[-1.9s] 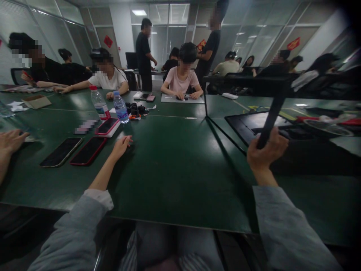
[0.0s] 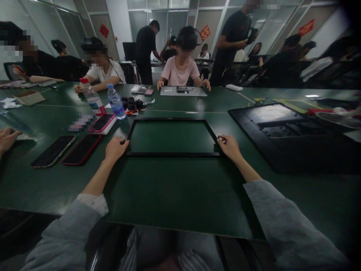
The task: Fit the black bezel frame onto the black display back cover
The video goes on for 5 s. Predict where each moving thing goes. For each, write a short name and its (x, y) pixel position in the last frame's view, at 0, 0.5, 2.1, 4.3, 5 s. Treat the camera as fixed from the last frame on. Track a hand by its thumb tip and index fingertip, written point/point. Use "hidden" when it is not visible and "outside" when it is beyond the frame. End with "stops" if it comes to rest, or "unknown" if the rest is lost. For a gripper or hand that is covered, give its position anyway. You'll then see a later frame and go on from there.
black rectangular bezel frame: (171, 137) (171, 137) (172, 136) (184, 106) (173, 124)
black display back cover: (294, 135) (294, 135) (294, 135) hidden (172, 129)
left hand: (128, 140)/(126, 139) (128, 140)/(126, 139) (128, 139)/(127, 135) (138, 139)/(133, 137) (142, 148)/(137, 145)

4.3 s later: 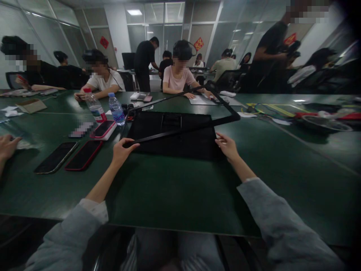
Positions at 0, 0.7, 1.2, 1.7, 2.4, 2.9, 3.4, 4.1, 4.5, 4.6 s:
black rectangular bezel frame: (180, 113) (171, 130) (169, 133) stops
left hand: (139, 144)/(134, 142) (142, 153)/(137, 149) (138, 146)/(135, 147) (126, 142)/(125, 139) (126, 143)/(123, 140) (128, 141)/(123, 139) (137, 142)/(134, 134) (147, 151)/(144, 140) stops

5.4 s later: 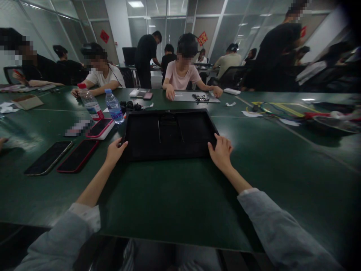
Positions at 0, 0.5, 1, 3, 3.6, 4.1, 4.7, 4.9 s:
black rectangular bezel frame: (169, 133) (168, 134) (166, 139) hidden (206, 116) (166, 131) (165, 143) (165, 143)
black display back cover: (169, 134) (168, 135) (166, 141) (296, 141) stops
left hand: (127, 142)/(124, 137) (126, 141)/(124, 137) (120, 142)/(116, 139) (118, 140)/(121, 141) (122, 139)/(117, 131) (117, 139)/(118, 136) (121, 146)/(121, 142) (121, 146)/(121, 142)
right hand: (209, 143)/(214, 134) (218, 145)/(222, 136) (216, 153)/(216, 144) unknown

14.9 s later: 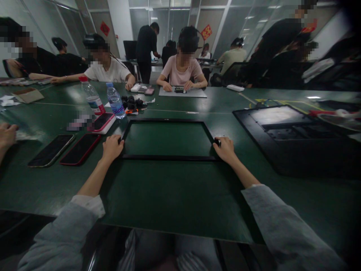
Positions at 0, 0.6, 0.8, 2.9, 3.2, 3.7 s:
black rectangular bezel frame: (168, 138) (168, 138) (168, 137) (183, 107) (178, 115) (175, 120)
black display back cover: (298, 136) (298, 136) (298, 136) (220, 128) (174, 126) (174, 126)
left hand: (123, 140)/(123, 137) (123, 140)/(123, 136) (122, 140)/(122, 135) (135, 140)/(132, 137) (137, 143)/(133, 138) (142, 143)/(137, 140)
right hand: (214, 143)/(213, 138) (214, 143)/(213, 138) (214, 143)/(213, 138) (241, 153)/(251, 138) (227, 136)/(227, 133) (217, 138)/(223, 126)

